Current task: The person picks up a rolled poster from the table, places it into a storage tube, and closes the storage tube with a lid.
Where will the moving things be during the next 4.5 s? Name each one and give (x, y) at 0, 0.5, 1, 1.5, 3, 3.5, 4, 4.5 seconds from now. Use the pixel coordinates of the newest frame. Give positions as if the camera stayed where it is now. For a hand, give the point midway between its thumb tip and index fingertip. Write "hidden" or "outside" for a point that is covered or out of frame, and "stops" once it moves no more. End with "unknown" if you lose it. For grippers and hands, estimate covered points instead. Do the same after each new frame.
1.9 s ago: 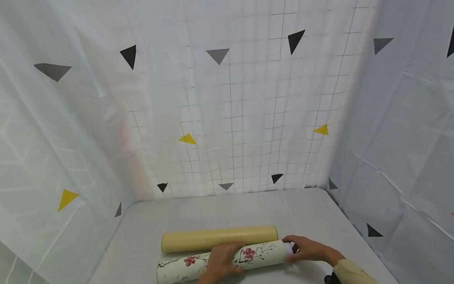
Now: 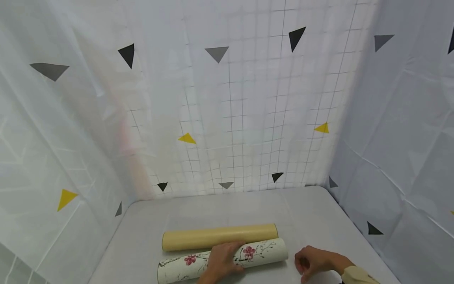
round gold lid: hidden hidden hidden hidden (296, 258) (299, 254) (294, 247) (292, 247)
right hand: (305, 275) (307, 281) (305, 280) (302, 279) (298, 260) (298, 258) (292, 248) (290, 235)

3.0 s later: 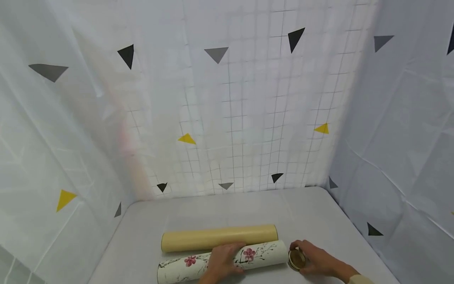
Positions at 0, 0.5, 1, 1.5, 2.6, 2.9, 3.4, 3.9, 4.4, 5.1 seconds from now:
round gold lid: (297, 259) (299, 254) (294, 248) (292, 248) hidden hidden hidden hidden hidden hidden
right hand: (298, 260) (298, 259) (292, 249) (290, 235) (289, 238) (289, 239) (283, 237) stops

